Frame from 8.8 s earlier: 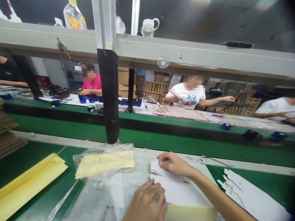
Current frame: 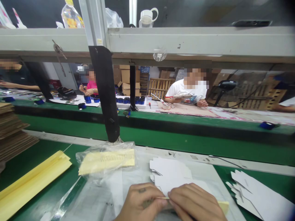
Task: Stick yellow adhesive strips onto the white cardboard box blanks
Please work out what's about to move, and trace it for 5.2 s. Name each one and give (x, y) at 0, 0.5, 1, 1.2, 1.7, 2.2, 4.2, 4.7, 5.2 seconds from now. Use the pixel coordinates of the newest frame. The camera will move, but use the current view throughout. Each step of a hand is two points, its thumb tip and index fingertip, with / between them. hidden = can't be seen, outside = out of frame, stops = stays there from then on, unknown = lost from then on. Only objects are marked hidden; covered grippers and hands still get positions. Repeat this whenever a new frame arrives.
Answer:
yellow adhesive strip backing sheet: (177, 206) (177, 206) (174, 203) (182, 219) (175, 212) (176, 212) hidden hidden (191, 212)
white cardboard box blank: (173, 174) (173, 174) (173, 174) (173, 174) (173, 174) (173, 174) (279, 208) (292, 220) (267, 203)
left hand: (162, 199)/(167, 202) (162, 197)/(162, 199) (161, 196)/(163, 202) (174, 220)/(172, 218) (173, 214)/(171, 212) (172, 211)/(168, 208) unknown

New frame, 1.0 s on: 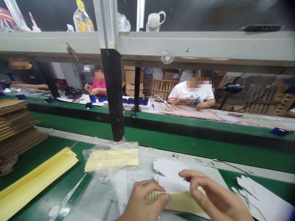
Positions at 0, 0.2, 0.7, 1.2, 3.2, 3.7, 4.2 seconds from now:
yellow adhesive strip backing sheet: (179, 202) (186, 218) (179, 211) (181, 211) hidden hidden (196, 212)
white cardboard box blank: (174, 176) (174, 176) (174, 176) (174, 176) (288, 215) outside (275, 209)
left hand: (165, 195)/(167, 200) (178, 219)/(176, 216) (177, 212)/(175, 211) (176, 209)/(173, 207) unknown
right hand: (189, 182)/(189, 186) (170, 159)/(173, 166) (161, 163)/(162, 167) (161, 162)/(162, 166) (263, 180)/(255, 169) (267, 198)/(255, 187) (224, 220)/(216, 204)

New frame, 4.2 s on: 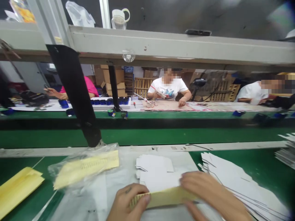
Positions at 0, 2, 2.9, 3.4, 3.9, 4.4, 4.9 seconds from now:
yellow adhesive strip backing sheet: (165, 198) (153, 201) (163, 209) (162, 210) (163, 209) (168, 202) (167, 198)
white cardboard box blank: (158, 174) (158, 174) (158, 174) (158, 174) (158, 174) (158, 175) (219, 163)
left hand: (146, 195)/(147, 197) (140, 193)/(144, 198) (147, 199)/(151, 202) (145, 197)/(151, 197) (143, 195)/(149, 199) (144, 198)/(149, 198) unknown

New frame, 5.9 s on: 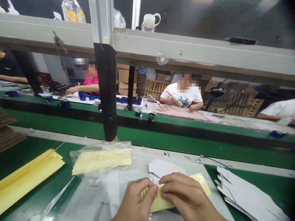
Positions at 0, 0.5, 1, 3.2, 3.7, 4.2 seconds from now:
yellow adhesive strip backing sheet: (166, 196) (182, 216) (180, 216) hidden (179, 206) (176, 216)
left hand: (157, 184)/(155, 200) (160, 205)/(163, 212) (158, 205)/(162, 212) unknown
right hand: (165, 190)/(161, 196) (163, 163)/(166, 168) (158, 163)/(161, 168) (242, 163)/(241, 165) (169, 201)/(159, 196) (174, 201)/(165, 199)

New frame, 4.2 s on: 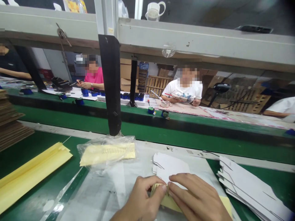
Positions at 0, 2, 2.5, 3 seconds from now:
left hand: (166, 184)/(168, 195) (170, 189)/(169, 202) (167, 186)/(166, 198) (167, 196)/(173, 194)

